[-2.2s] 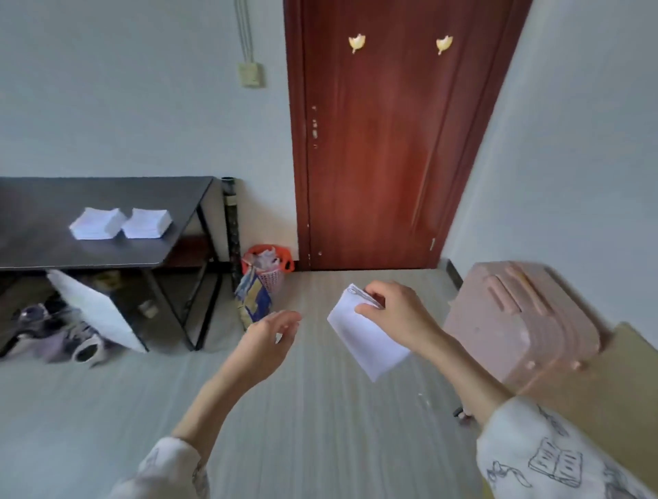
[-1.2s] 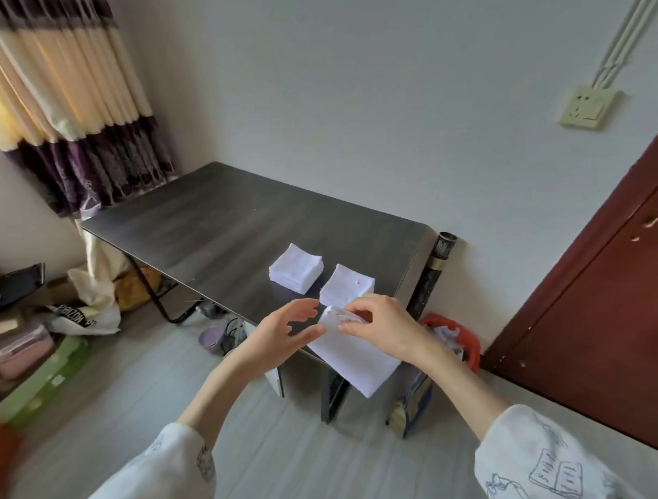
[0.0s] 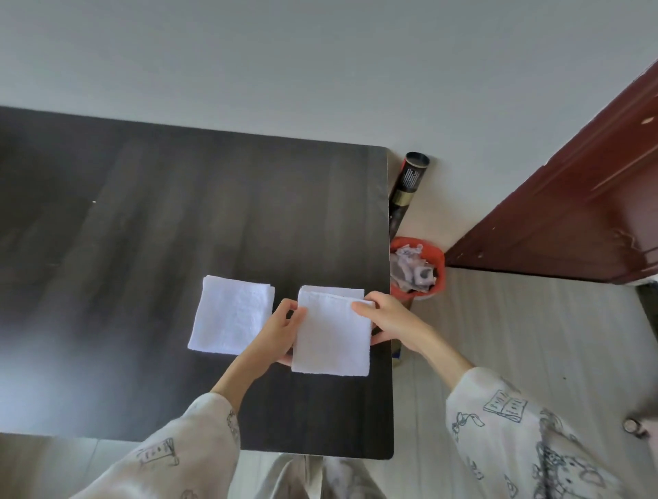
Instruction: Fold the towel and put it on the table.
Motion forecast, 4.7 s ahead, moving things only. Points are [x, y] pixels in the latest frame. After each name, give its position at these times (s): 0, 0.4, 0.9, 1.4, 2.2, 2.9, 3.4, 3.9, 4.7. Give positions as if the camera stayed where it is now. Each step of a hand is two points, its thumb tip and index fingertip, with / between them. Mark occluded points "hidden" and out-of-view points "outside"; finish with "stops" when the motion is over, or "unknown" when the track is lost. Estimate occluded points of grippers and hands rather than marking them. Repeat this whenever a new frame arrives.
left hand: [303, 306]/[306, 314] [305, 297]/[305, 302] [304, 299]/[299, 303] [321, 295]/[325, 283] outside unknown
right hand: [351, 303]/[352, 305] [351, 292]/[356, 291] [349, 290]/[356, 288] [402, 309]/[402, 303] unknown

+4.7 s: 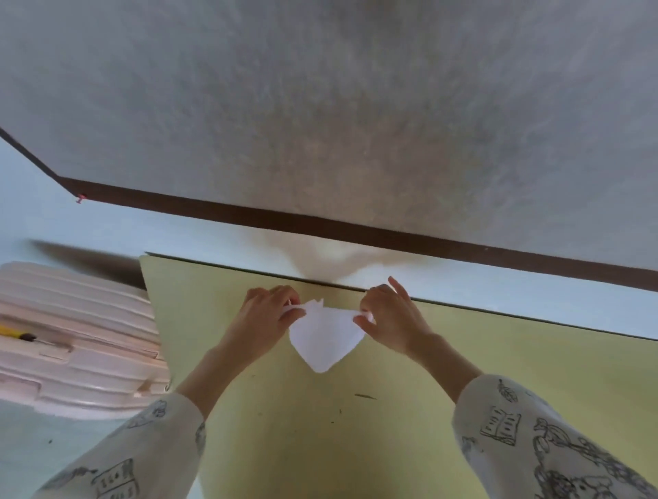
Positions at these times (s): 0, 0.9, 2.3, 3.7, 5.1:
white towel with a label: [326, 335] [358, 406] [355, 395] [355, 397] [353, 390]
left hand: [300, 306]/[294, 304] [290, 426]/[293, 419] [306, 344]/[302, 356] [356, 356]/[356, 359] [305, 370]/[283, 367]
right hand: [354, 310]/[359, 306] [435, 454]/[432, 450] [429, 375]/[425, 387] [380, 360]/[380, 362] [349, 388]/[361, 358]

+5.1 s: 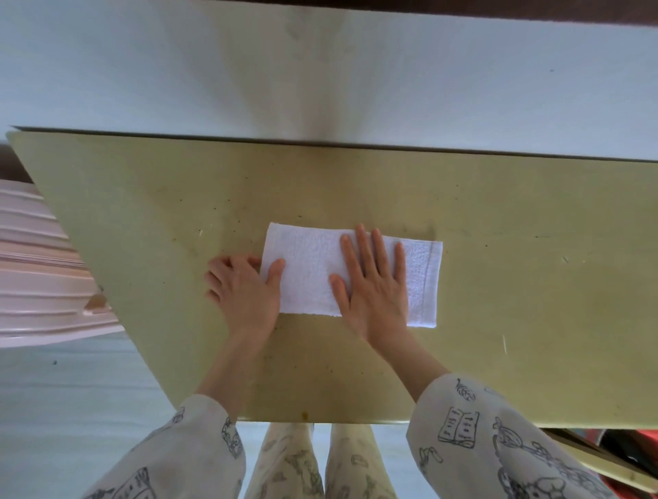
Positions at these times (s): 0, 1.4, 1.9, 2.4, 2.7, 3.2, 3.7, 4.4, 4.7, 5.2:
white towel with a label: [344, 276] [399, 274] [403, 279] [399, 298] [391, 304] [393, 304] [405, 311] [414, 328] [406, 316] [401, 309]
left hand: [276, 259]/[249, 259] [412, 257]/[406, 246] [383, 282]/[392, 275] [374, 261]/[391, 251] [387, 261]/[398, 253] [400, 265]/[399, 251] [390, 273]/[388, 268] [378, 342]/[383, 335] [390, 280]/[388, 283] [390, 258]/[385, 258]
right hand: [336, 273]/[350, 236] [441, 282]/[423, 284] [432, 278]/[428, 285] [440, 280]/[435, 270] [433, 282]/[433, 275] [442, 287]/[441, 285] [451, 292]/[451, 292] [449, 364]/[442, 351] [451, 303]/[448, 304] [449, 285]/[450, 291]

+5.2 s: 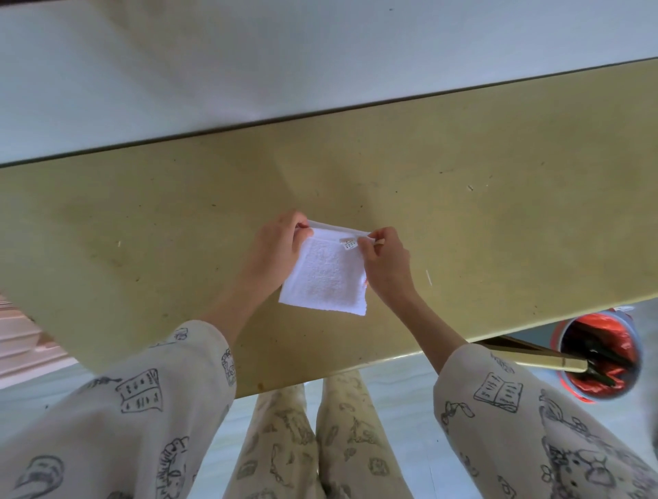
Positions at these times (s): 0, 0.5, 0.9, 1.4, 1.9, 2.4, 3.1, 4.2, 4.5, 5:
left hand: [304, 224]/[302, 225] [310, 215]/[300, 222] [328, 259]/[334, 243] [337, 270]/[338, 239] [343, 282]/[339, 239] [352, 303]/[341, 239] [302, 287]/[288, 287] [295, 268]/[277, 265] [303, 230]/[280, 219] [303, 220]/[295, 208]
right hand: [366, 236]/[368, 242] [368, 232]/[368, 236] [368, 232]/[371, 236] [353, 272]/[356, 288] [363, 286]/[365, 302] [370, 248]/[368, 258] [333, 264]/[345, 234] [331, 264]/[347, 232] [331, 263]/[346, 232] [335, 259]/[346, 227]

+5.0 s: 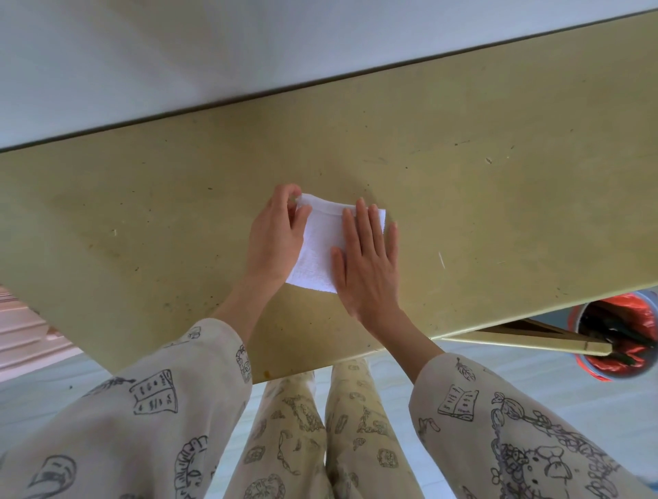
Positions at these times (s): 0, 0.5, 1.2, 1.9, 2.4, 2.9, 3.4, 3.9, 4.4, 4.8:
white towel with a label: [329, 244] [336, 244] [329, 262] [179, 363] outside hidden hidden hidden outside outside
left hand: [305, 202]/[297, 190] [325, 244]/[323, 212] [282, 255]/[302, 222] [72, 465]/[64, 425] outside outside unknown
right hand: [341, 243]/[352, 208] [342, 239]/[352, 209] [339, 230]/[350, 215] [186, 367]/[189, 344] outside unknown

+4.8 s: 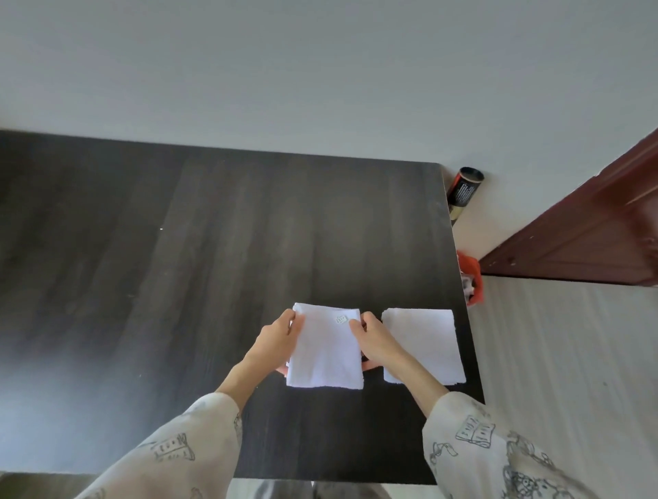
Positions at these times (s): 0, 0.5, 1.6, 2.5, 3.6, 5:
white towel: [424, 344] [424, 344] [424, 344] [424, 344] [408, 345] hidden
white towel with a label: [326, 347] [325, 343] [322, 342] [322, 342] [329, 344] [329, 257]
stack of folded white towels: [326, 350] [326, 350] [326, 350] [326, 350] [329, 346] [329, 262]
stack of folded white towels: [424, 347] [424, 347] [424, 347] [424, 347] [406, 348] hidden
left hand: [299, 314]/[298, 328] [297, 308]/[293, 325] [315, 332]/[307, 309] [407, 343]/[395, 311] [295, 322]/[294, 328] [341, 286]/[302, 291]
right hand: [352, 318]/[354, 319] [351, 313]/[354, 320] [328, 338]/[339, 313] [423, 333]/[429, 322] [435, 325]/[429, 344] unknown

